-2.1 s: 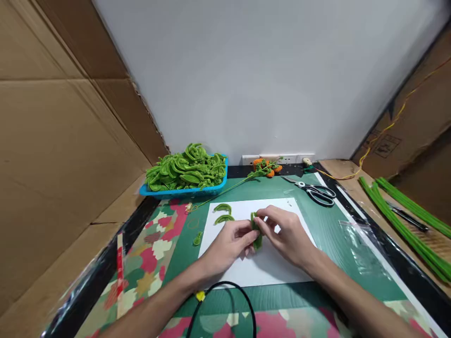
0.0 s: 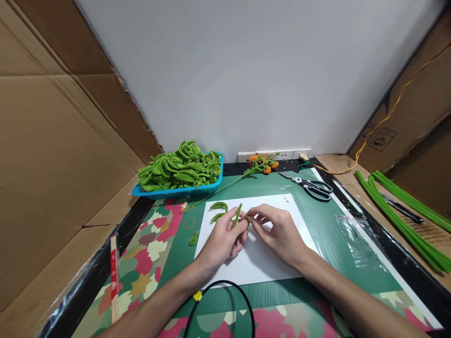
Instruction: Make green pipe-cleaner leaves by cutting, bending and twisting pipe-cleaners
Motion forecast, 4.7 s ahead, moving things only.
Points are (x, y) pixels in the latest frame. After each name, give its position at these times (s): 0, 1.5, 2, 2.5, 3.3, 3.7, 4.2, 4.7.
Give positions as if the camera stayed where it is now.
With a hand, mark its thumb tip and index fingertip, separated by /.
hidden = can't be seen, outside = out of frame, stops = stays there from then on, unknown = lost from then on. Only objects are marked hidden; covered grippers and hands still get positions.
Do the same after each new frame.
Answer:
right hand: (252, 218)/(245, 218) (253, 219)/(248, 217) (253, 219)/(247, 221) (250, 219)/(243, 216) (259, 212)/(242, 206) (253, 213)/(251, 214) (251, 219)/(248, 223) (253, 218)/(250, 223)

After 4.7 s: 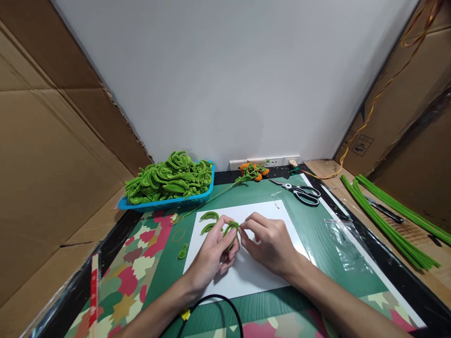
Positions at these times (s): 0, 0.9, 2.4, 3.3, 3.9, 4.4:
green pipe-cleaner leaf: (230, 227) (233, 228) (239, 235) (230, 239) (236, 237) (239, 235)
left hand: (238, 226)/(236, 232) (241, 227)/(237, 233) (240, 229)/(236, 240) (246, 238)/(244, 238) (245, 233)/(244, 242) (242, 232)/(242, 246)
right hand: (243, 228)/(241, 234) (247, 229)/(249, 240) (252, 230)/(242, 238) (242, 231)/(242, 237) (242, 227)/(241, 232) (243, 231)/(241, 237)

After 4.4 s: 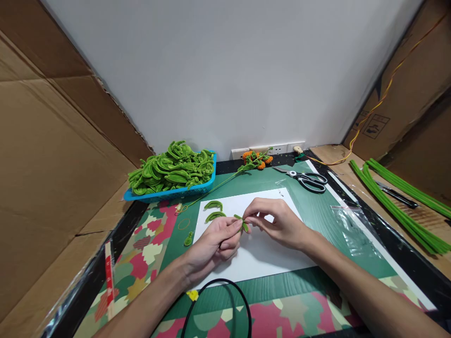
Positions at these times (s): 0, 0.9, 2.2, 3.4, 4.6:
green pipe-cleaner leaf: (241, 223) (238, 216) (227, 223) (227, 223) (230, 224)
left hand: (244, 220)/(244, 233) (245, 217)/(244, 224) (244, 222)/(244, 220) (239, 222)/(239, 225) (240, 218)/(238, 231)
right hand: (245, 219)/(243, 224) (249, 210)/(249, 217) (246, 224)/(232, 219) (242, 222)/(247, 236) (248, 219)/(244, 224)

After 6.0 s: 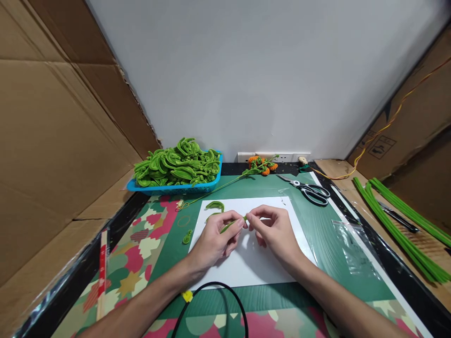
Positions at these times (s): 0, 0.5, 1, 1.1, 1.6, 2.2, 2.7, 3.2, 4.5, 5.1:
green pipe-cleaner leaf: (230, 224) (239, 223) (232, 230) (233, 227) (231, 236) (235, 238) (233, 241) (230, 232) (239, 234) (228, 229)
right hand: (243, 215)/(247, 223) (245, 218)/(244, 227) (243, 218)/(249, 223) (244, 217)/(246, 223) (246, 224)/(241, 229) (248, 222)/(246, 223) (244, 225)/(245, 227) (247, 223)/(247, 229) (252, 223)/(251, 230) (246, 220)/(251, 232)

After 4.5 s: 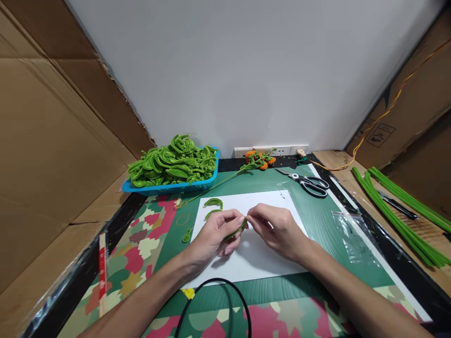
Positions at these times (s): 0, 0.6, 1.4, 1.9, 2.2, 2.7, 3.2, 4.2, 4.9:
green pipe-cleaner leaf: (237, 231) (226, 226) (244, 222) (229, 221) (223, 231) (240, 215) (246, 217) stops
left hand: (247, 216)/(243, 230) (242, 221)/(244, 222) (241, 231)/(246, 238) (242, 218)/(241, 229) (239, 224)/(246, 227) (246, 218)/(245, 235) (253, 223)/(253, 235) (251, 226)/(250, 241) (249, 225)/(246, 238)
right hand: (250, 219)/(249, 226) (245, 216)/(250, 228) (245, 220)/(253, 231) (243, 220)/(243, 229) (238, 215)/(246, 230) (247, 203)/(248, 213) (245, 205)/(237, 210) (249, 211)/(239, 203) (244, 209)/(237, 208)

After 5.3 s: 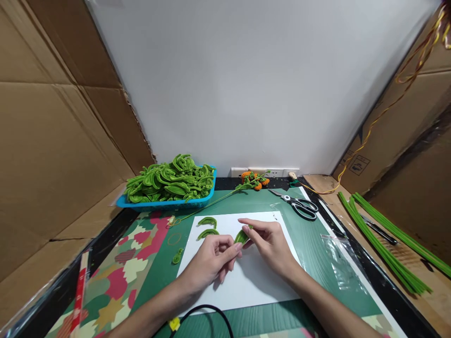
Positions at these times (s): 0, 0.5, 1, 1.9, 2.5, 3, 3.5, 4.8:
green pipe-cleaner leaf: (242, 237) (242, 230) (239, 237) (236, 236) (233, 233) (242, 225) (241, 216) (248, 230)
left hand: (244, 242)/(240, 259) (242, 236)/(239, 253) (242, 242)/(229, 257) (241, 241)/(238, 244) (235, 236)/(227, 243) (222, 221)/(221, 225) (212, 231)/(209, 228) (182, 260)/(167, 262)
right hand: (243, 227)/(235, 225) (249, 219)/(236, 219) (244, 229)/(239, 235) (243, 231)/(240, 235) (238, 241)/(236, 238) (250, 230)/(237, 227) (248, 237)/(239, 222) (254, 231)/(247, 227)

